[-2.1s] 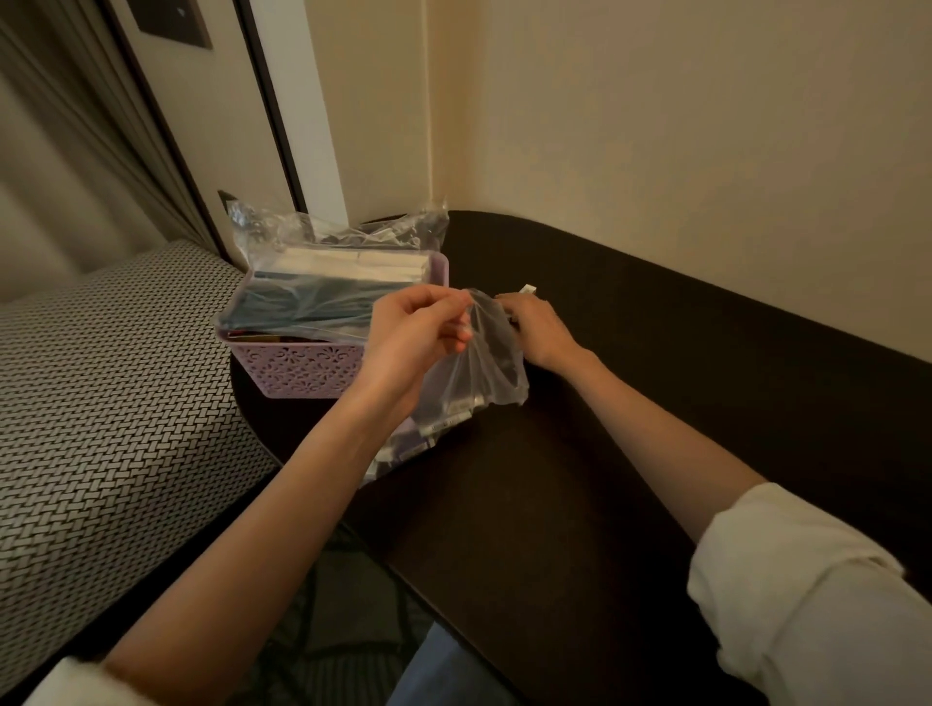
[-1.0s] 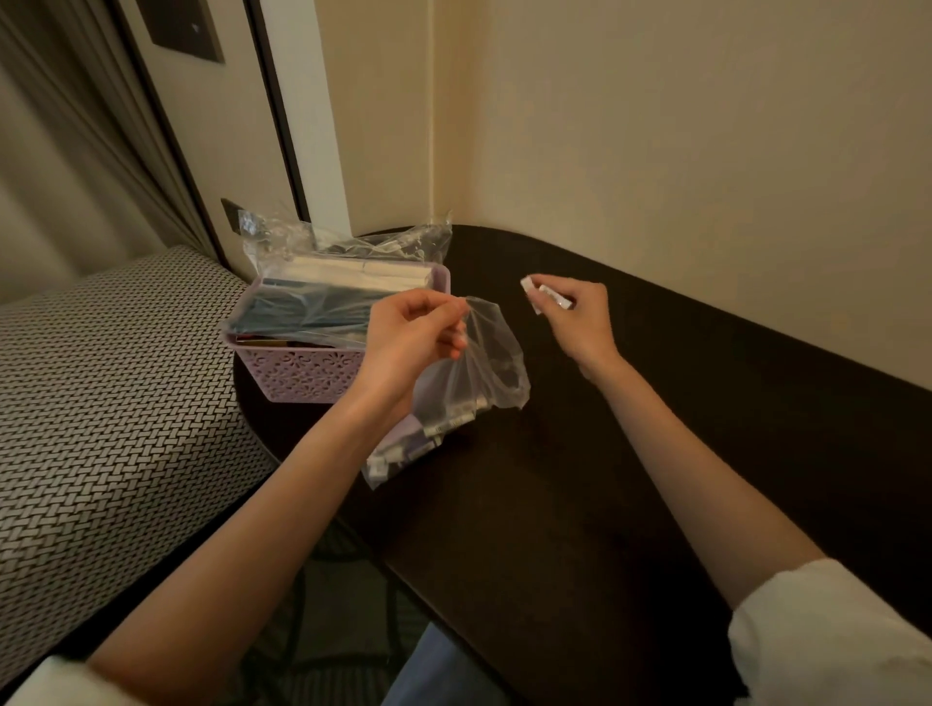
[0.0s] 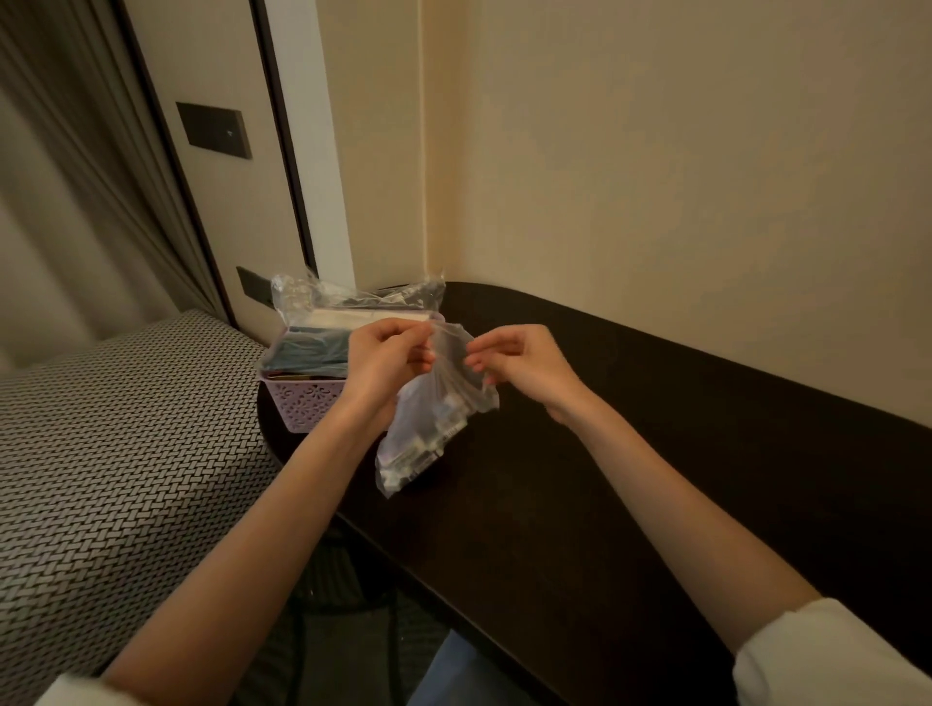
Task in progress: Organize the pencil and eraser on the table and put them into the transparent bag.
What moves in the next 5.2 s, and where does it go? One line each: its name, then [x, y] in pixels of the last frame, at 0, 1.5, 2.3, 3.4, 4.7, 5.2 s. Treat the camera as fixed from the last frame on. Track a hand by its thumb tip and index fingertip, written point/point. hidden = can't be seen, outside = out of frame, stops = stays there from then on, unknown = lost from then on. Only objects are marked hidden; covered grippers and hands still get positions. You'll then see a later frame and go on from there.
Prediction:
small transparent plastic bag of erasers: [433, 408] [482, 396] [504, 418] [494, 424] [490, 444] [488, 465]
left hand: [429, 328]/[433, 331] [471, 336]/[475, 341] [479, 351]/[484, 355] [473, 379]/[470, 354] [473, 410]/[461, 372] [482, 458]/[486, 438]
right hand: [479, 355]/[471, 342] [461, 422]/[467, 359] [523, 368]/[497, 376] [509, 381]/[509, 360] [504, 429]/[504, 406] [490, 451]/[485, 428]

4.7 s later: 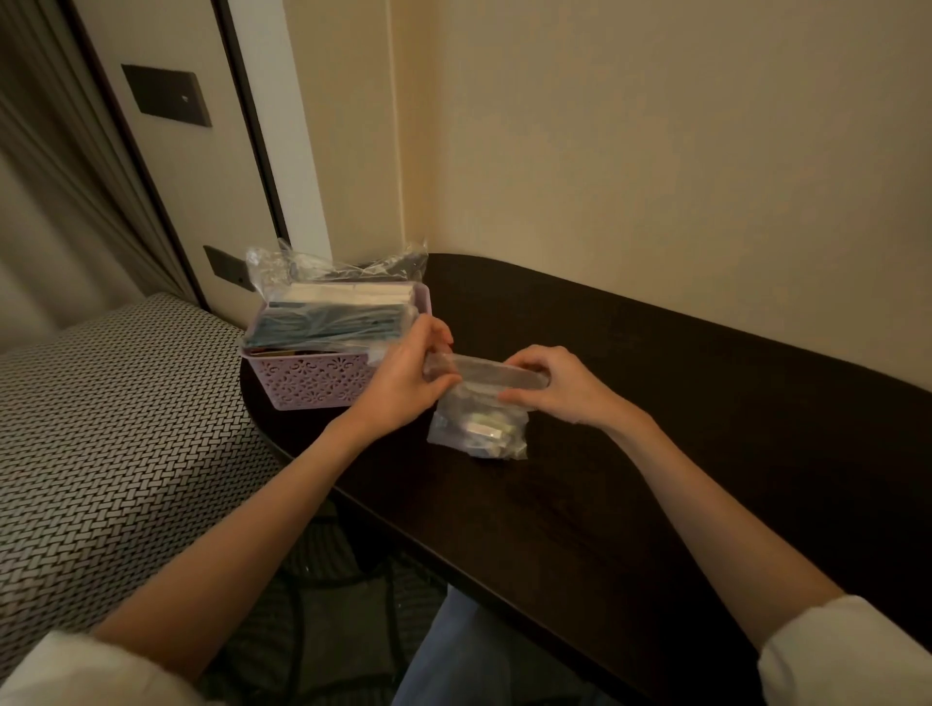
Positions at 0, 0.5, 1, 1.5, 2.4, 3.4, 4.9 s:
small transparent plastic bag of erasers: [482, 409] [480, 430] [481, 427] [481, 417] [478, 432] [477, 437] [429, 275]
left hand: [464, 377]/[450, 339] [474, 423]/[478, 404] [471, 421]/[476, 391] [452, 380]/[454, 372] [435, 408]/[442, 404] [467, 409]/[464, 404] [412, 337]/[377, 304]
right hand: [496, 394]/[494, 372] [482, 416]/[476, 395] [486, 409]/[487, 405] [515, 391]/[508, 380] [535, 416]/[520, 428] [478, 412]/[461, 390] [448, 240]/[445, 230]

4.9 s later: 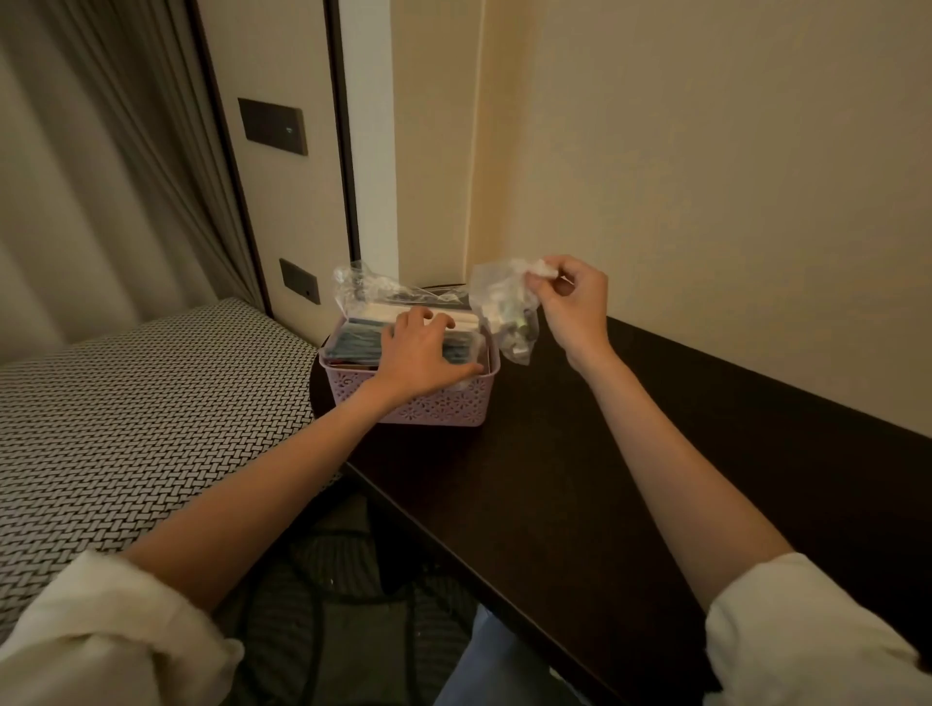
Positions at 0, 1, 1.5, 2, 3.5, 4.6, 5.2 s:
small transparent plastic bag of erasers: [507, 309] [488, 334] [474, 340] [477, 341] [480, 345] [610, 334] [637, 303]
purple plastic basket with packed stationery: [411, 378] [411, 378] [411, 378] [411, 378] [414, 374] [555, 349] [583, 310]
left hand: [481, 365]/[449, 331] [457, 332]/[436, 326] [456, 331]/[435, 328] [452, 333]/[434, 329] [339, 363]/[290, 364] [489, 327]/[479, 318] [532, 293]/[531, 287]
right hand: [530, 278]/[527, 269] [513, 343]/[519, 339] [492, 339]/[487, 335] [481, 360]/[474, 359] [494, 355]/[486, 359] [613, 356]/[602, 362] [636, 318]/[628, 327]

